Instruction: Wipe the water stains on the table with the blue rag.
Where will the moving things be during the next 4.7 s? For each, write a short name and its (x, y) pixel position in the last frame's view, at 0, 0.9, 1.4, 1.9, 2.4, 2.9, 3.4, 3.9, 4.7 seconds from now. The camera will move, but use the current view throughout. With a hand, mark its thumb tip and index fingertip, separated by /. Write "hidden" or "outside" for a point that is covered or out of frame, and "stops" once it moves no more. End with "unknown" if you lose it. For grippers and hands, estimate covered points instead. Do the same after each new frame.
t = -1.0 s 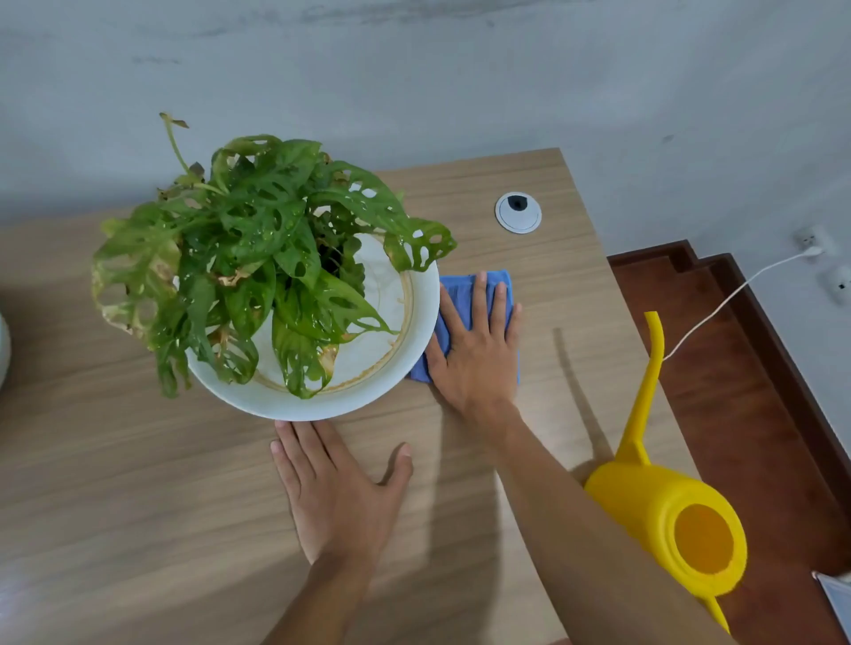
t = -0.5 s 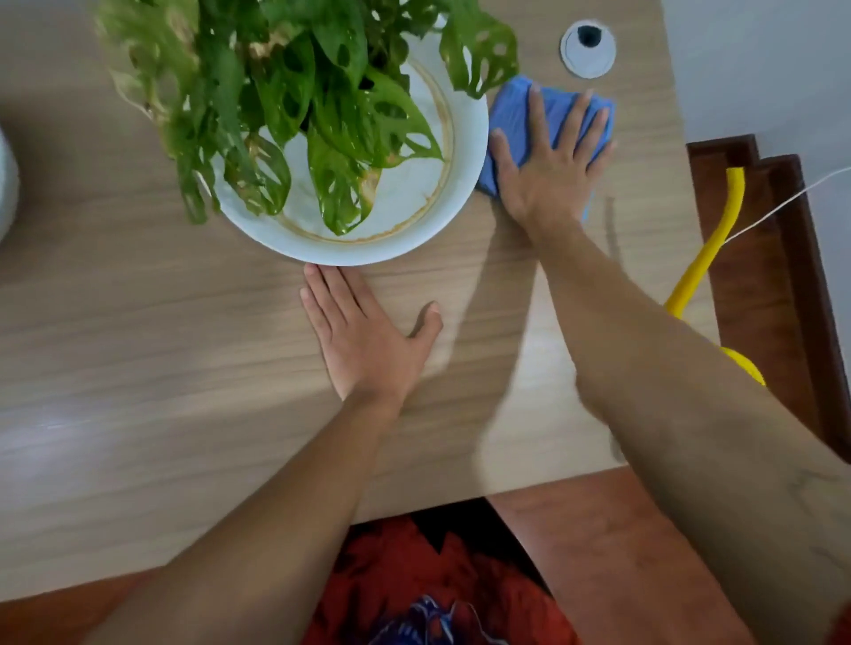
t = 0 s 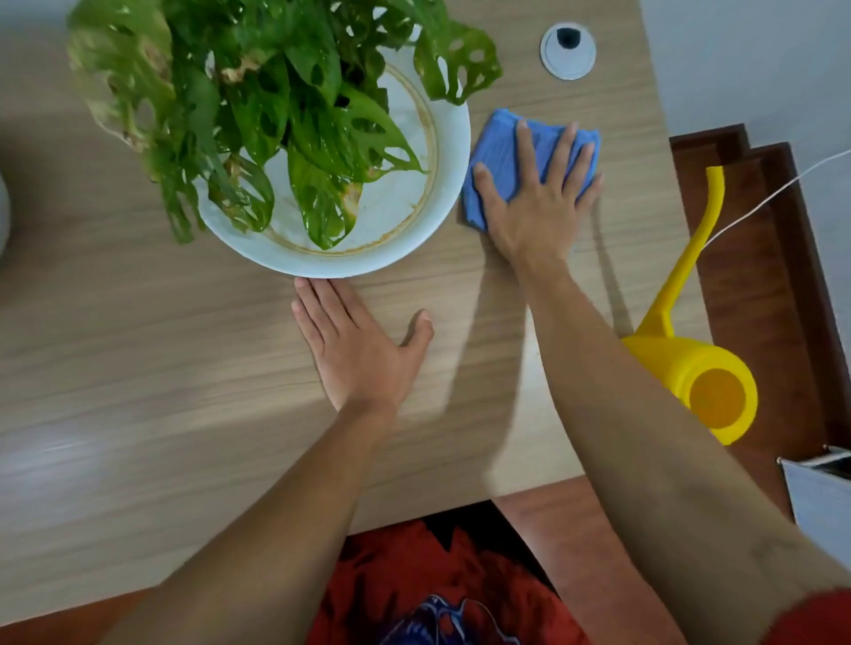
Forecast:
blue rag: (529, 166) (525, 104) (503, 164) (485, 236) (518, 102) (492, 218) (396, 315) (241, 318) (70, 360)
left hand: (417, 311)/(320, 280) (414, 312)/(321, 278) (415, 311)/(321, 277) (413, 311)/(321, 276) (415, 312)/(323, 277) (388, 321)/(317, 276) (183, 351)/(106, 300) (11, 398)/outside outside
right hand: (483, 173)/(527, 133) (471, 109)/(484, 68) (460, 172)/(467, 128) (452, 239)/(457, 201) (468, 110)/(477, 72) (447, 216)/(465, 176) (359, 297)/(397, 263) (199, 317)/(225, 268) (26, 385)/(24, 329)

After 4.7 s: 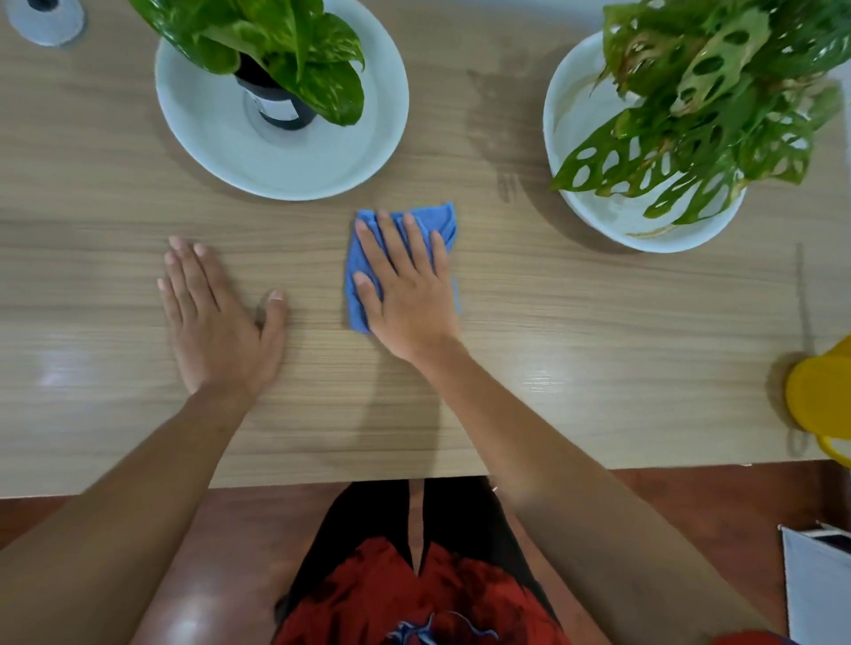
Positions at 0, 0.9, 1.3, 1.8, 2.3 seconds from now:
blue rag: (403, 263) (400, 293) (411, 287) (406, 294) (259, 333)
left hand: (272, 291)/(191, 249) (278, 274)/(217, 237) (429, 299)/(406, 260) (431, 309)/(416, 255) (282, 350)/(266, 295)
right hand: (366, 275)/(372, 228) (412, 292)/(423, 241) (501, 311)/(514, 270) stops

